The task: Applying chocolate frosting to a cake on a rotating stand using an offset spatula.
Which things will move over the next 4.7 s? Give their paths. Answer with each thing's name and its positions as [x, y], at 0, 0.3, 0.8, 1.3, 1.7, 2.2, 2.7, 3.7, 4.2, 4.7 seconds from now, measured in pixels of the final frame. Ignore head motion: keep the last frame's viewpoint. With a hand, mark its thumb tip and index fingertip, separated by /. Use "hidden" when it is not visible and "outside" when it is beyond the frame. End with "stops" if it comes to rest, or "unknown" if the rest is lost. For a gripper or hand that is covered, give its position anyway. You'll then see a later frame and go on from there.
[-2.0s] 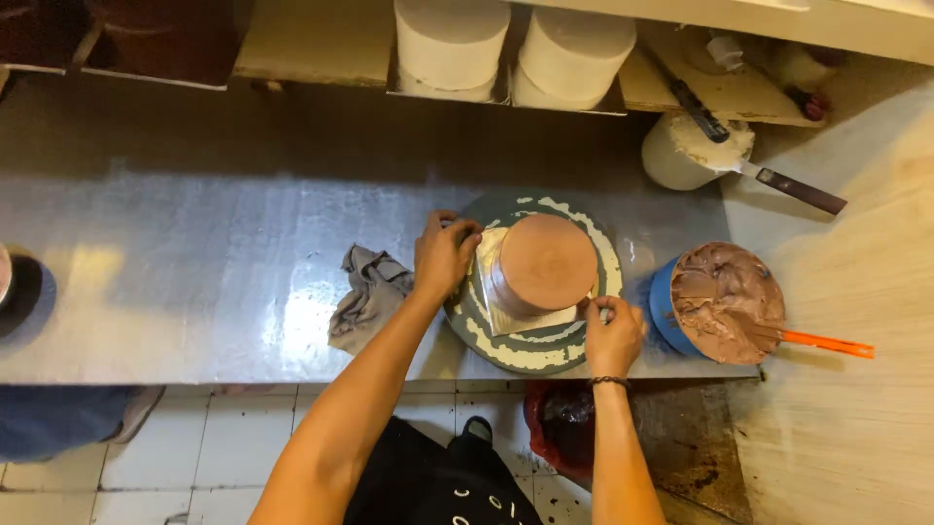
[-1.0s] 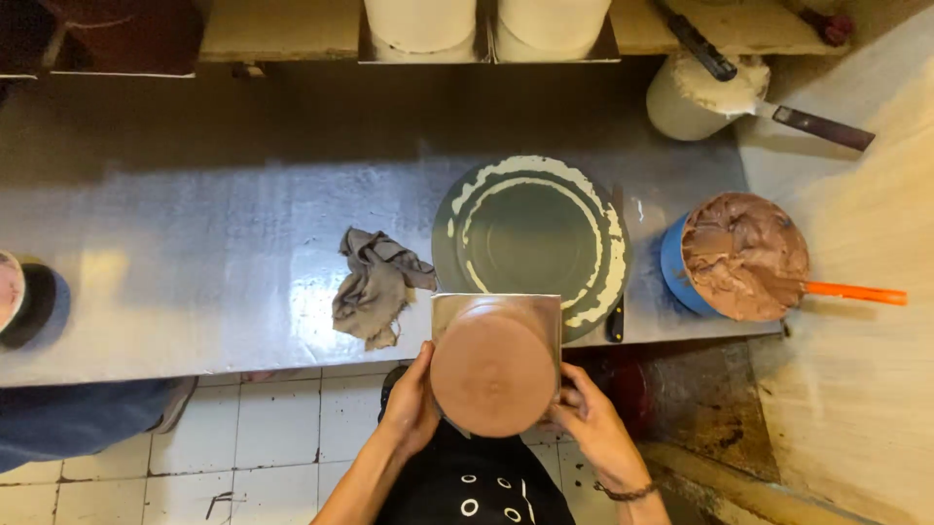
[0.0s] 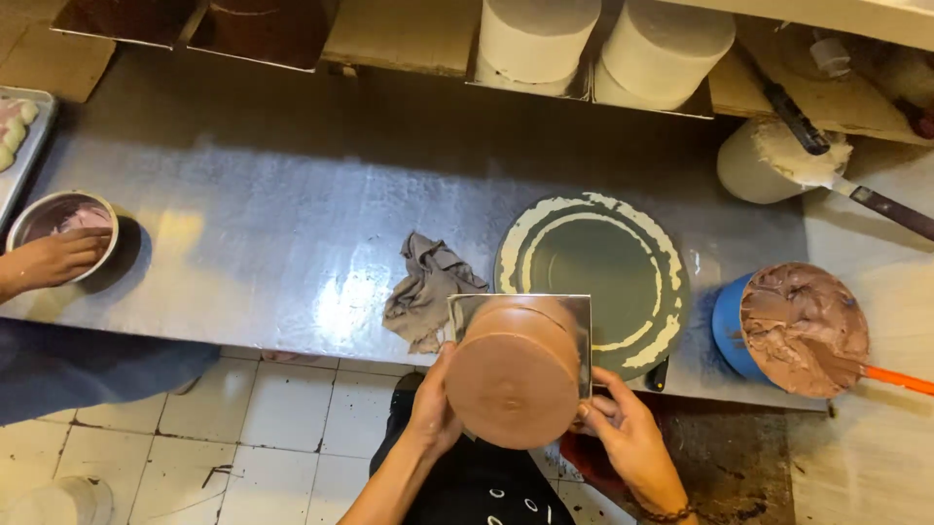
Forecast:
smooth light-brown frosted cake on a square board: [514, 376] [506, 371] [412, 224] [396, 88] [402, 70] [404, 65] [411, 60] stops
dark chocolate sponge cake on a square board: [263, 28] [263, 28] [263, 28] [263, 28] [263, 28] [263, 28] [263, 28] [549, 322] [621, 285] [626, 287]
left hand: [444, 346]/[481, 342] [432, 347]/[466, 339] [335, 237]/[367, 222] [319, 107]/[340, 101] [334, 106]/[337, 95] [338, 98]/[340, 91] [257, 74]/[248, 63] [481, 316]/[494, 289] [546, 247]/[553, 232] [548, 225]/[552, 216]
right hand: [580, 407]/[579, 371] [573, 396]/[574, 361] [482, 270]/[475, 235] [455, 139]/[454, 129] [454, 120]/[454, 111] [459, 113]/[456, 113] [478, 179]/[476, 168] [582, 397]/[586, 378] [636, 378]/[651, 369] [651, 372]/[657, 369]

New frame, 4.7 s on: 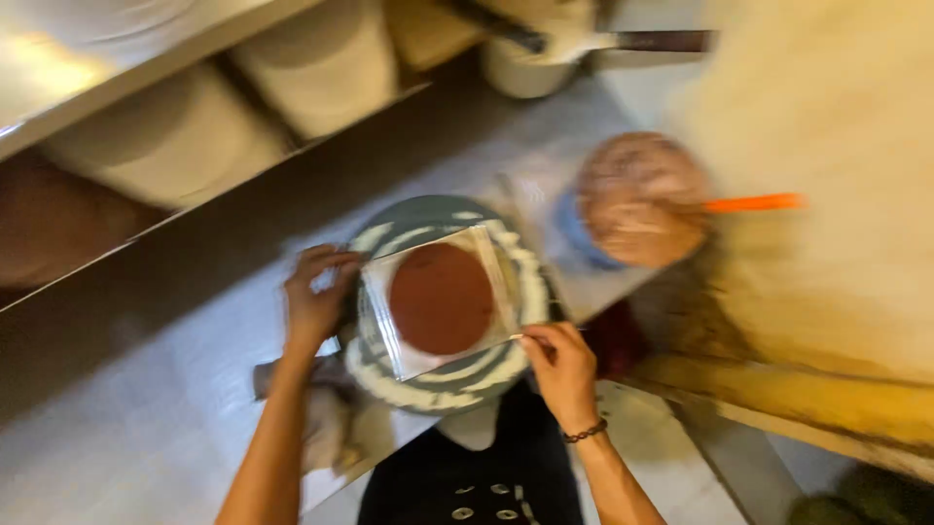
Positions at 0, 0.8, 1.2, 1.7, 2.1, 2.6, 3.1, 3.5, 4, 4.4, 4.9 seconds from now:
dark chocolate sponge cake on a square board: [441, 299] [441, 323] stops
crumpled grey cloth: [318, 416] [318, 416] [318, 416] [318, 416] [318, 416] [318, 416] [315, 393] [388, 443] [316, 443] [306, 439] [306, 439]
orange-handled spatula: [727, 206] [692, 162] [643, 198] [679, 229] [622, 287] [640, 257] [710, 225] [736, 224] stops
long metal spatula with a black handle: [543, 284] [543, 284] [543, 284] [543, 284] [543, 284] [543, 284] [543, 284] [543, 284] [543, 284] [543, 284] [576, 270]
left hand: [349, 270]/[346, 257] [584, 322]/[563, 284] [584, 296]/[557, 249] [583, 329]/[561, 284] [542, 422]/[540, 383] [469, 470]/[465, 441] [337, 421]/[306, 411] [415, 479]/[403, 474] [305, 454]/[285, 444] [380, 406]/[373, 389] [371, 362]/[346, 345]
right hand: [532, 337]/[535, 329] [719, 152]/[712, 158] [670, 185]/[650, 186] [703, 242]/[681, 233] [644, 306]/[637, 287] [701, 288]/[681, 275] [728, 242]/[735, 236] [517, 446]/[497, 421] [462, 496]/[444, 483] [560, 317]/[568, 280] [553, 327]/[556, 318]

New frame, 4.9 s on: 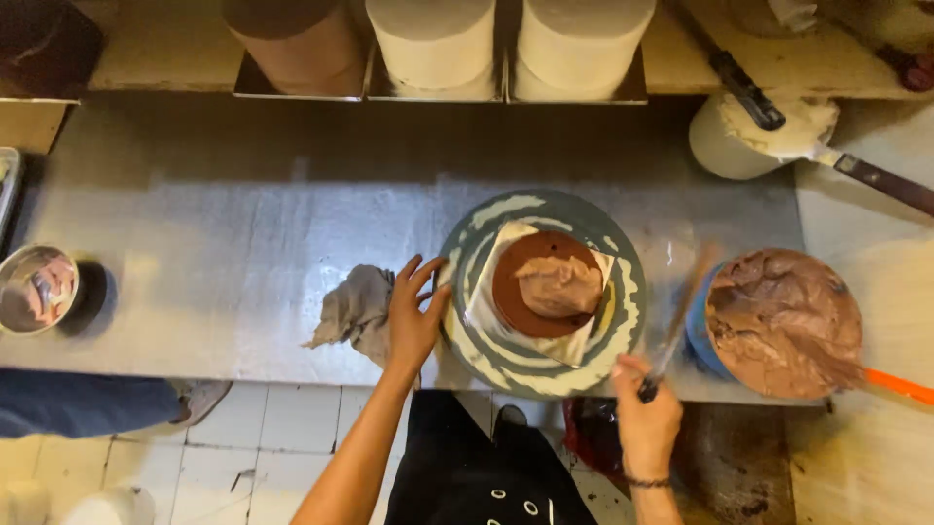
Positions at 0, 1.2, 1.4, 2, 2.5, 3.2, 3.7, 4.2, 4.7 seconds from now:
long metal spatula with a black handle: [674, 332] [676, 367] [608, 343] [646, 377] [597, 367] [601, 363] [638, 356] [608, 367] [595, 376]
left hand: [447, 288]/[436, 263] [460, 318]/[448, 297] [472, 338]/[462, 319] [494, 357]/[482, 343] [494, 358]/[491, 350] [481, 357]/[487, 354] [452, 339]/[447, 325] [439, 330]/[442, 315] [464, 359]/[468, 351]
right hand: [616, 370]/[623, 365] [684, 392]/[693, 350] [658, 406]/[637, 354] [669, 432]/[666, 385] [652, 445]/[636, 400] [644, 443]/[631, 397] [662, 433]/[658, 386] [658, 444]/[634, 398] [638, 450]/[623, 405]

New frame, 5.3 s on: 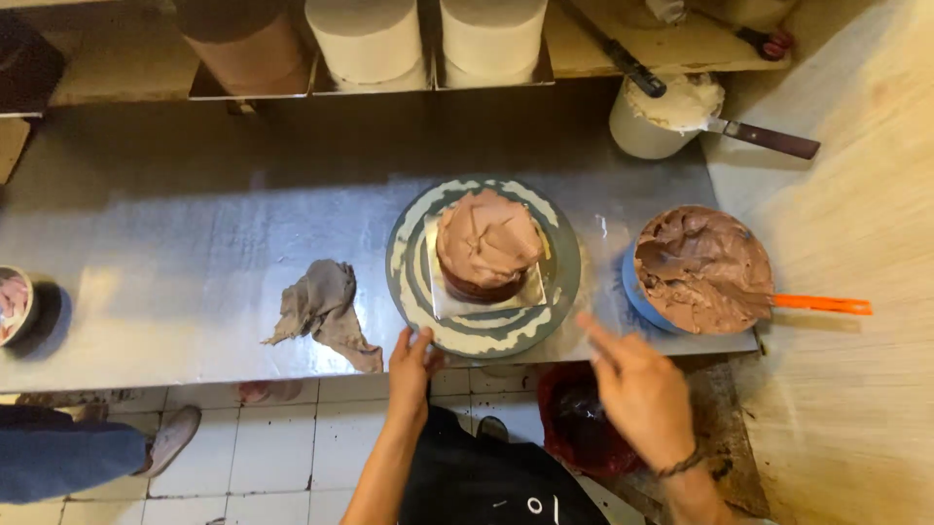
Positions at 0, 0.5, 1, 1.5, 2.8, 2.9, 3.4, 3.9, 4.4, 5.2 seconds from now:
long metal spatula with a black handle: [569, 303] [556, 293] [541, 302] [578, 298] [544, 298] [543, 299] [541, 301] [531, 304] [529, 308] [529, 323]
left hand: [426, 332]/[429, 324] [407, 310]/[409, 299] [430, 329]/[434, 321] [429, 330]/[433, 326] [474, 359]/[485, 363] [471, 355]/[482, 367] [450, 339]/[463, 350] [468, 356]/[479, 369] [459, 350]/[471, 353] [438, 340]/[441, 328]
right hand: [601, 358]/[589, 317] [607, 360]/[587, 317] [589, 369]/[571, 329] [598, 356]/[589, 313] [583, 376]/[570, 331] [581, 377]/[569, 331] [574, 378]/[564, 331] [565, 378]/[556, 331] [559, 382]/[552, 334] [546, 388]/[545, 339]

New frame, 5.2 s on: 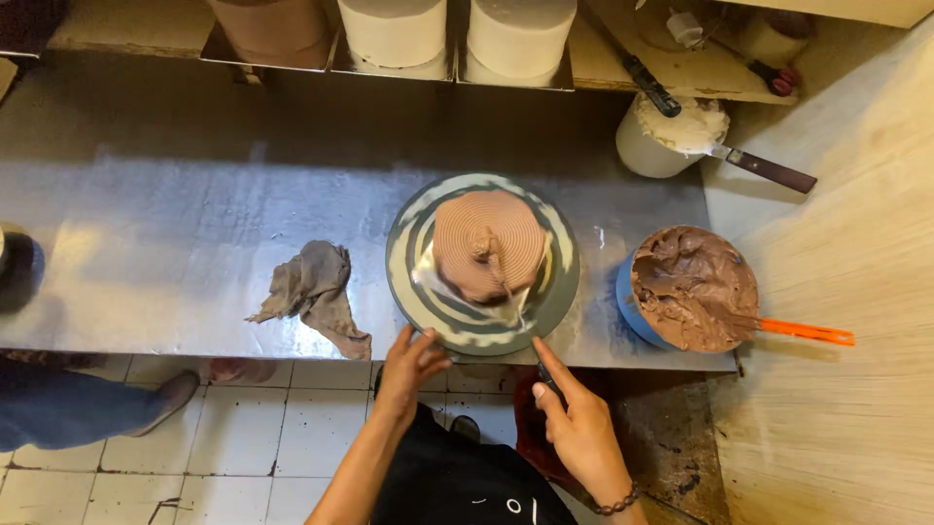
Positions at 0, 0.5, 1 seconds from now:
long metal spatula with a black handle: [525, 324] [644, 361] [686, 423]
left hand: [431, 333]/[434, 322] [405, 349]/[424, 339] [471, 386]/[482, 393]
right hand: [538, 388]/[540, 340] [622, 427]/[641, 393] [697, 508]/[723, 482]

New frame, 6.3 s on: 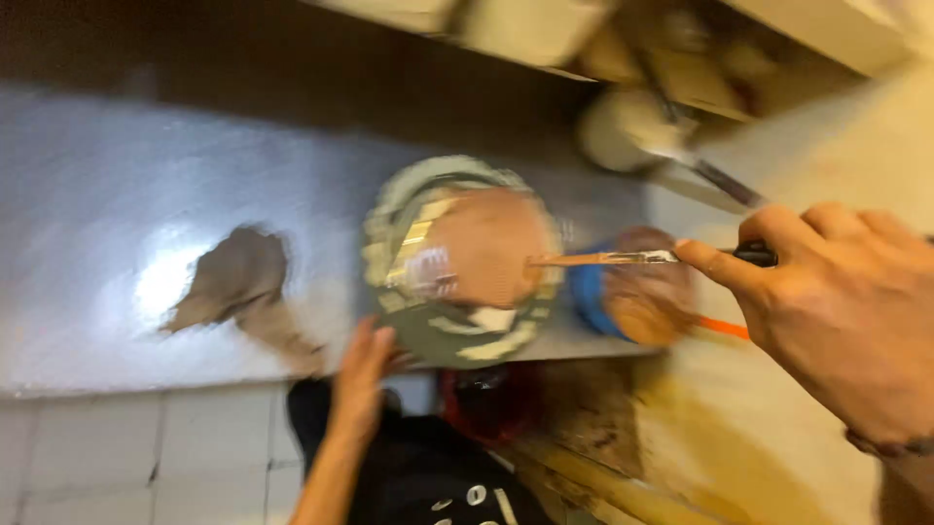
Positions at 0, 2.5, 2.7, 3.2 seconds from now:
round green cake turntable with worn paint: [461, 262] [448, 277] stops
long metal spatula with a black handle: [642, 258] [486, 260] [466, 241] [457, 306]
left hand: [382, 334]/[381, 317] [406, 353]/[409, 325] [411, 355]/[415, 330] [417, 357]/[422, 332]
right hand: [804, 219]/[772, 202] [644, 198]/[606, 181] [551, 227]/[515, 210] [475, 261]/[453, 230]

